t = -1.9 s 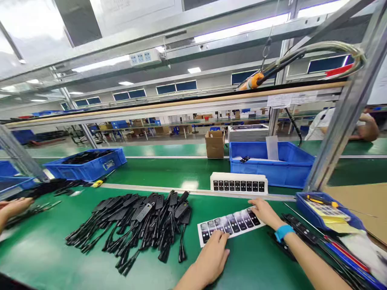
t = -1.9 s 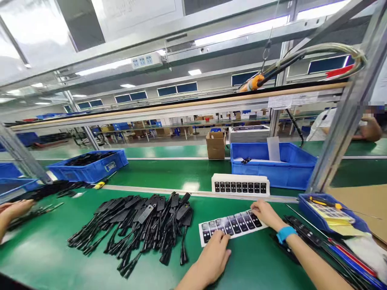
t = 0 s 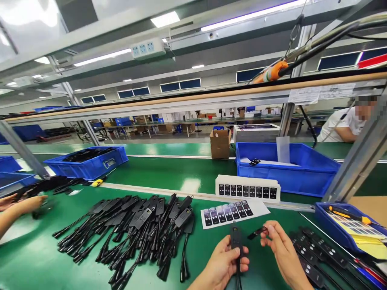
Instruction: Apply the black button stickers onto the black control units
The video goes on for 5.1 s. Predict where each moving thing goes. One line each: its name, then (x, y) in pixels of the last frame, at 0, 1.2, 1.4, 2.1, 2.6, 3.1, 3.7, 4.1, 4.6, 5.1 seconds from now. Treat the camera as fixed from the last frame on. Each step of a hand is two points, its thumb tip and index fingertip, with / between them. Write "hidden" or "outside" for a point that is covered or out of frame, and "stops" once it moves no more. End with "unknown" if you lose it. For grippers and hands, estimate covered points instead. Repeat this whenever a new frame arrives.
black control unit with cables: (236, 241) (250, 262) (250, 263) (253, 263) (252, 265) (243, 256) (241, 245) (297, 246) (309, 243) (309, 243)
black button sticker: (256, 234) (253, 267) (252, 268) (255, 269) (254, 270) (242, 257) (241, 245) (271, 244) (309, 243) (309, 243)
left hand: (245, 248)/(240, 242) (256, 283)/(253, 253) (257, 284)/(254, 254) (262, 278)/(256, 256) (261, 278)/(255, 259) (238, 244)/(245, 247) (236, 239)/(238, 234) (228, 237)/(227, 222) unknown
right hand: (267, 226)/(263, 230) (251, 245)/(253, 252) (251, 245)/(253, 252) (250, 248)/(253, 254) (252, 248)/(252, 241) (241, 273)/(238, 234) (241, 256)/(239, 228) (303, 246)/(287, 222) (246, 201)/(249, 199) (250, 208)/(251, 204)

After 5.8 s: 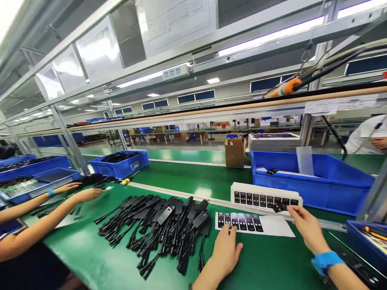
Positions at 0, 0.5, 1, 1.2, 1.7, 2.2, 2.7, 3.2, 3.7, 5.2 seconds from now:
black control unit with cables: hidden (190, 205) (239, 236) (255, 249) (261, 266) (270, 269) (271, 270) (273, 272) (273, 274) (263, 268)
black button sticker: (280, 208) (268, 247) (276, 250) (279, 252) (278, 268) (274, 276) (273, 278) (275, 279) (276, 280) (263, 270)
left hand: (237, 242)/(235, 225) (199, 209)/(199, 208) (242, 231)/(246, 239) (254, 245)/(261, 251) (283, 284)/(270, 268) (286, 289)/(277, 270) (282, 286)/(279, 269) (283, 287)/(280, 271) (282, 288)/(279, 272) (268, 263)/(267, 261)
right hand: (287, 207)/(285, 209) (277, 244)/(278, 248) (284, 241)/(285, 246) (289, 245)/(288, 248) (279, 250)/(283, 257) (273, 257)/(274, 263) (271, 259)/(274, 264) (271, 258)/(276, 265) (270, 259)/(274, 266) (266, 268)/(257, 250)

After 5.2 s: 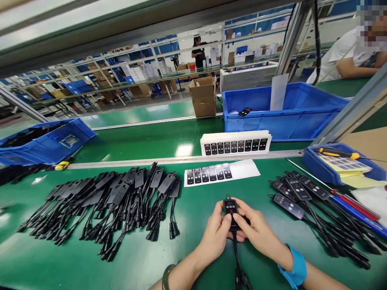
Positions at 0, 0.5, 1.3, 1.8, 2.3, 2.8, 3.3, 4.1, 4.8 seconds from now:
black control unit with cables: (231, 214) (270, 186) hidden hidden hidden hidden hidden hidden hidden
black control unit with cables: hidden hidden hidden hidden (153, 184) (186, 187) (229, 211) (234, 214) (236, 216)
black button sticker: (231, 214) (270, 186) hidden hidden hidden hidden hidden hidden hidden
black button sticker: (227, 171) (227, 171) (227, 171) (228, 174) (239, 189) (238, 201) (238, 211) (236, 216) (237, 216)
left hand: (235, 212)/(235, 206) (216, 199)/(218, 188) (207, 197)/(207, 185) (206, 197)/(207, 185) (164, 189)/(163, 181) (194, 188)/(195, 184) (240, 230)/(234, 207) (244, 235)/(236, 209) (244, 232)/(237, 210)
right hand: (234, 213)/(226, 198) (276, 196)/(274, 181) (240, 158)/(238, 160) (229, 166)/(230, 169) (249, 187)/(250, 188) (247, 193)/(247, 196) (239, 200)/(241, 202) (236, 203)/(237, 207) (235, 203)/(237, 206)

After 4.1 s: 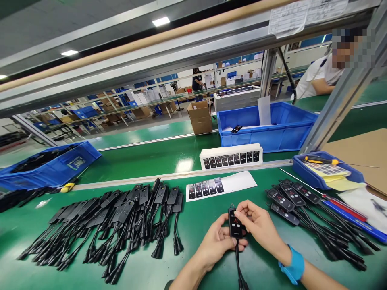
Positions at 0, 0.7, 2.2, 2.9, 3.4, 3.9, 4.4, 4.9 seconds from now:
black control unit with cables: (235, 223) (236, 224) (247, 195) hidden hidden hidden hidden hidden
black control unit with cables: hidden hidden hidden hidden (163, 199) (175, 199) (225, 217) (231, 220)
black button sticker: (236, 225) (238, 226) (247, 195) hidden hidden hidden hidden hidden
black button sticker: (219, 185) (219, 185) (219, 185) (218, 187) (225, 204) (230, 209) (236, 214) (232, 222)
left hand: (244, 242)/(237, 218) (244, 239)/(237, 219) (224, 219)/(225, 202) (213, 210)/(207, 197) (176, 200)/(170, 194) (182, 198)/(176, 190) (234, 231)/(228, 214) (239, 236)/(233, 218)
right hand: (235, 212)/(237, 216) (234, 212)/(238, 215) (254, 204)/(246, 188) (219, 179)/(219, 182) (234, 200)/(234, 202) (238, 201)/(238, 206) (235, 203)/(240, 206) (230, 209)/(234, 212)

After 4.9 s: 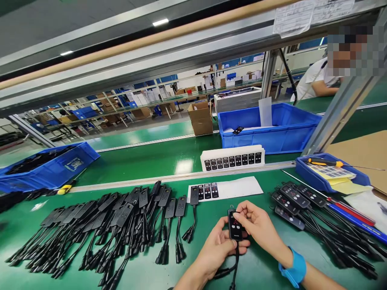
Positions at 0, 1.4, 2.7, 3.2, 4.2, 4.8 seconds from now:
black control unit with cables: (234, 225) (234, 226) (291, 190) hidden hidden hidden
black control unit with cables: (194, 195) (194, 195) (194, 195) (194, 195) (208, 206) (232, 222)
black button sticker: (236, 226) (236, 227) (295, 192) hidden hidden hidden
black button sticker: (215, 190) (215, 190) (215, 190) (215, 190) (238, 209) (239, 224)
left hand: (244, 242)/(237, 222) (239, 233)/(235, 226) (226, 221)/(223, 202) (214, 215)/(211, 200) (212, 211)/(207, 205) (242, 238)/(235, 219)
right hand: (234, 213)/(237, 216) (234, 215)/(233, 206) (297, 191)/(289, 184) (217, 184)/(214, 183) (245, 202)/(246, 207) (240, 208)/(241, 214)

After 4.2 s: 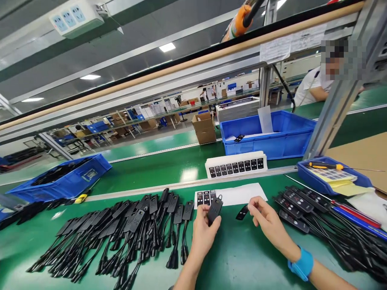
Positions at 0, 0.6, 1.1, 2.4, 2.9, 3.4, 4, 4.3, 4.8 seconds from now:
black control unit with cables: (214, 210) (238, 225) (242, 228) (240, 228) (234, 228) (236, 222) (296, 197) hidden hidden
black button sticker: (243, 213) (245, 226) (244, 229) (240, 228) (234, 228) (237, 223) (296, 198) hidden hidden
black button sticker: (213, 197) (213, 197) (213, 197) (213, 197) (213, 197) (213, 197) (213, 197) (213, 197) (222, 203)
left hand: (218, 215)/(213, 209) (247, 239)/(240, 223) (251, 241)/(243, 226) (239, 228)/(239, 229) (237, 224)/(236, 222) (231, 220)/(236, 215) (222, 220)/(212, 204) (217, 220)/(210, 207) (204, 213)/(204, 204)
right hand: (248, 204)/(249, 210) (244, 211)/(246, 216) (242, 215)/(243, 219) (238, 225)/(234, 214) (237, 225)/(228, 213) (237, 227)/(231, 206) (309, 192)/(297, 182) (229, 194)/(223, 191) (228, 196)/(227, 201)

